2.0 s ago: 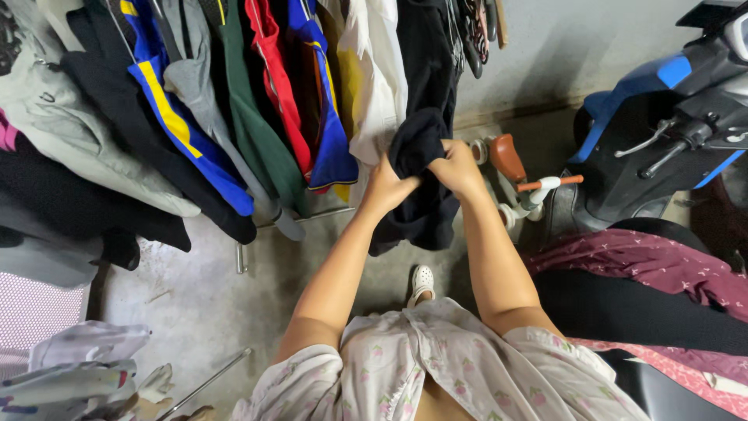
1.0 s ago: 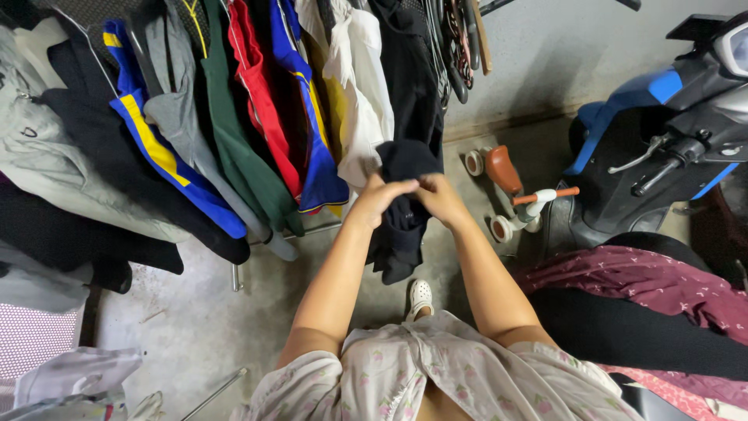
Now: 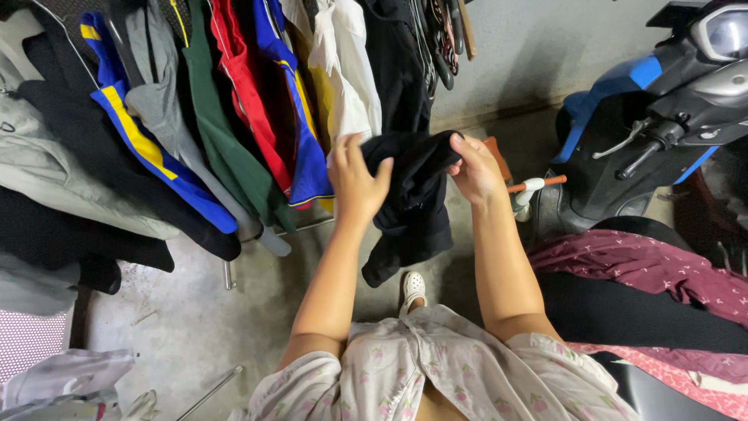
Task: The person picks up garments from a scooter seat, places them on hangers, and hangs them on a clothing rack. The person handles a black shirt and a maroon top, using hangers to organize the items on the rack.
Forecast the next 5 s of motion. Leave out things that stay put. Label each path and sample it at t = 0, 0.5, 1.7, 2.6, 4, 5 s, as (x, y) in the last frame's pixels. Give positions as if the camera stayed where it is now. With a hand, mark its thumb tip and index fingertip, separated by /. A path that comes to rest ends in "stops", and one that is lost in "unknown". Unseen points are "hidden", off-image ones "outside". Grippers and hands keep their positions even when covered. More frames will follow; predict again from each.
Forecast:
black garment: (411, 196) (411, 198) (410, 238) (420, 188) (416, 191) (401, 204)
left hand: (385, 160)/(357, 136) (388, 158)/(401, 153) (422, 187)/(426, 175) (392, 170)/(388, 159) (385, 145)/(406, 144) (394, 153)/(405, 146)
right hand: (454, 136)/(454, 155) (452, 155)/(463, 160) (395, 198)/(390, 194) (482, 140)/(483, 132) (453, 143)/(448, 146) (426, 182)/(423, 177)

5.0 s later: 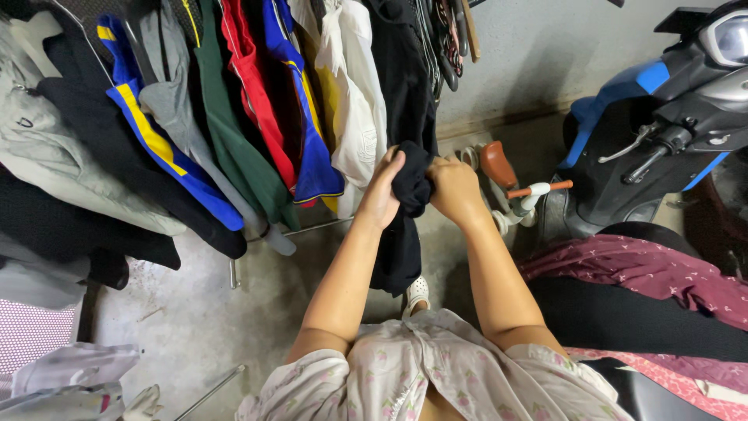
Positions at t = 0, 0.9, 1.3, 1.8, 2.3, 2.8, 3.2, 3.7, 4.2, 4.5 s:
black garment: (406, 205) (422, 157) (423, 190) (422, 189) (428, 190) (405, 157) (459, 177) (423, 163) (425, 170) (383, 187)
left hand: (400, 154)/(410, 147) (371, 183)/(367, 168) (436, 160)/(413, 162) (393, 130)/(418, 130) (424, 150)/(432, 126) (385, 132)/(400, 128) (467, 199)/(456, 147) (388, 161)/(387, 161) (427, 194)/(422, 144) (344, 150)/(341, 136)
right hand: (430, 184)/(428, 179) (548, 100)/(540, 111) (453, 129)/(448, 137) (443, 136)/(435, 145) (484, 117)/(478, 106) (418, 189)/(434, 139) (437, 171)/(433, 156) (539, 109)/(510, 125) (443, 157)/(452, 142) (435, 206)/(441, 188)

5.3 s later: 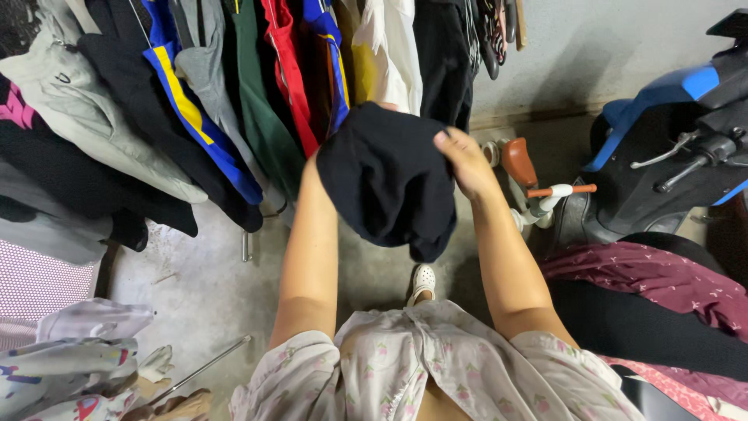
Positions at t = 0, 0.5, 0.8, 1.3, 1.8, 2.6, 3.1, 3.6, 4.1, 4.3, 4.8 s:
black garment: (392, 175) (423, 163) (426, 146) (418, 172) (405, 183) (424, 191) (416, 197) (426, 171) (425, 189) (418, 193) (412, 183)
left hand: (361, 119)/(373, 112) (393, 144)/(388, 143) (315, 118)/(309, 113) (411, 136)/(417, 122) (368, 147)/(345, 118) (432, 161)/(441, 149) (418, 157)/(429, 148) (436, 189)/(409, 144) (411, 159)/(427, 153) (407, 150)/(420, 147) (367, 142)/(337, 133)
right hand: (439, 136)/(426, 137) (493, 99)/(480, 109) (555, 79)/(531, 83) (451, 140)/(476, 96) (466, 139)/(451, 134) (422, 176)/(416, 170) (389, 163)/(385, 155) (415, 136)/(411, 122) (401, 148)/(400, 133) (394, 158)/(393, 142) (494, 125)/(483, 129)

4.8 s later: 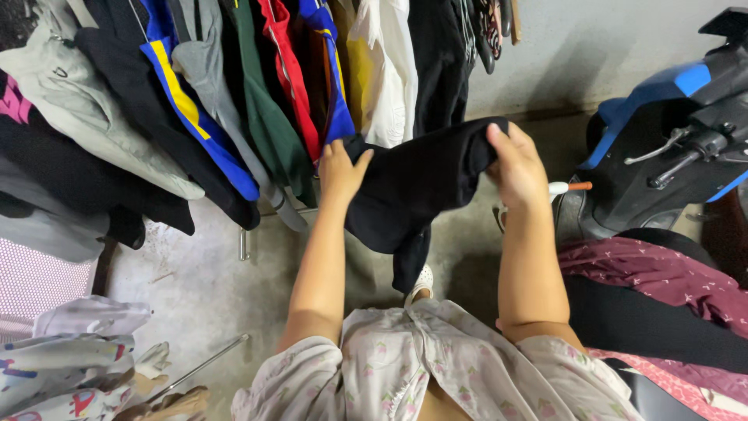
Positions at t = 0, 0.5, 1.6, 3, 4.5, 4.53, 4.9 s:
left hand: (366, 146)/(337, 137) (410, 160)/(403, 154) (411, 150)/(416, 149) (403, 147)/(411, 142) (373, 154)/(397, 143) stops
right hand: (493, 130)/(483, 134) (459, 132)/(449, 143) (421, 178)/(415, 175) (459, 158)/(458, 148) (446, 150)/(446, 147) (447, 150)/(445, 150) (447, 148)/(438, 148)

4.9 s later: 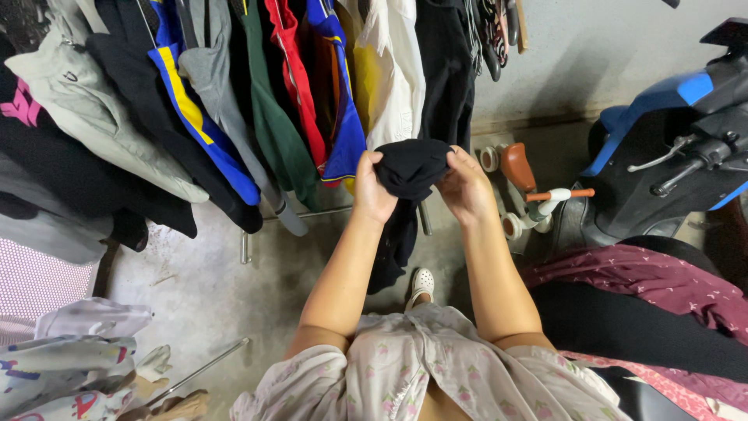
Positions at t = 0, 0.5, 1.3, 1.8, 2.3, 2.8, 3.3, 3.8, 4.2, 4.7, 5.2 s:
black garment: (407, 187) (418, 188) (403, 202) (417, 179) (420, 180) (416, 192) (468, 131) (413, 158) (421, 194) (436, 183) (434, 188)
left hand: (378, 153)/(401, 145) (417, 162)/(403, 157) (406, 150)/(406, 154) (402, 145)/(403, 158) (389, 145)/(402, 137) (403, 137)/(420, 134) (414, 193)/(409, 184) (368, 109)/(383, 87) (379, 153)/(372, 128) (402, 174)/(393, 159) (391, 152)/(383, 142)
right hand: (452, 151)/(443, 151) (454, 136)/(443, 140) (425, 163)/(432, 159) (462, 142)/(444, 132) (471, 137)/(454, 133) (433, 177)/(440, 168) (594, 71)/(565, 53) (425, 225)/(423, 199) (460, 173)/(453, 162) (511, 125)/(489, 119) (512, 142)/(531, 144)

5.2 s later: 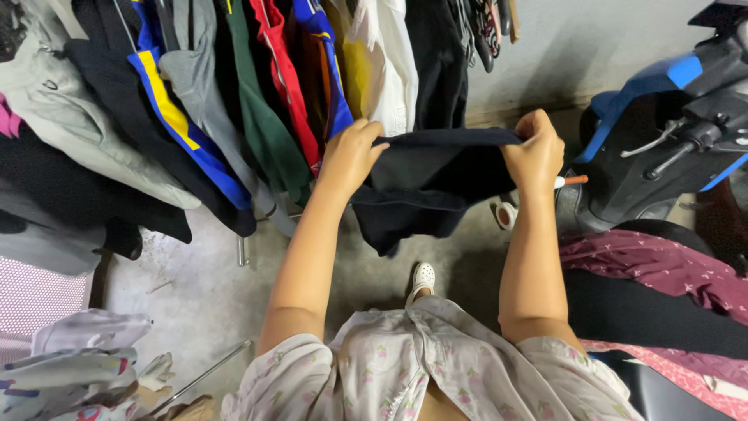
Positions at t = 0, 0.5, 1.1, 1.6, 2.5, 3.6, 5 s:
black garment: (427, 181) (442, 164) (483, 155) (483, 140) (472, 121) (462, 167) (401, 192)
black plastic hanger: hidden hidden outside outside (578, 19) (529, 130) (423, 125)
left hand: (381, 148)/(372, 138) (370, 120)/(371, 113) (445, 109)/(450, 115) (471, 84)/(470, 85) (470, 67)/(465, 64) (488, 153)/(479, 110) (389, 148)/(359, 135)
right hand: (503, 131)/(522, 133) (562, 135)/(569, 128) (548, 66)/(559, 68) outside (561, 61)/(570, 60) (527, 147)/(523, 145) (491, 159)/(500, 149)

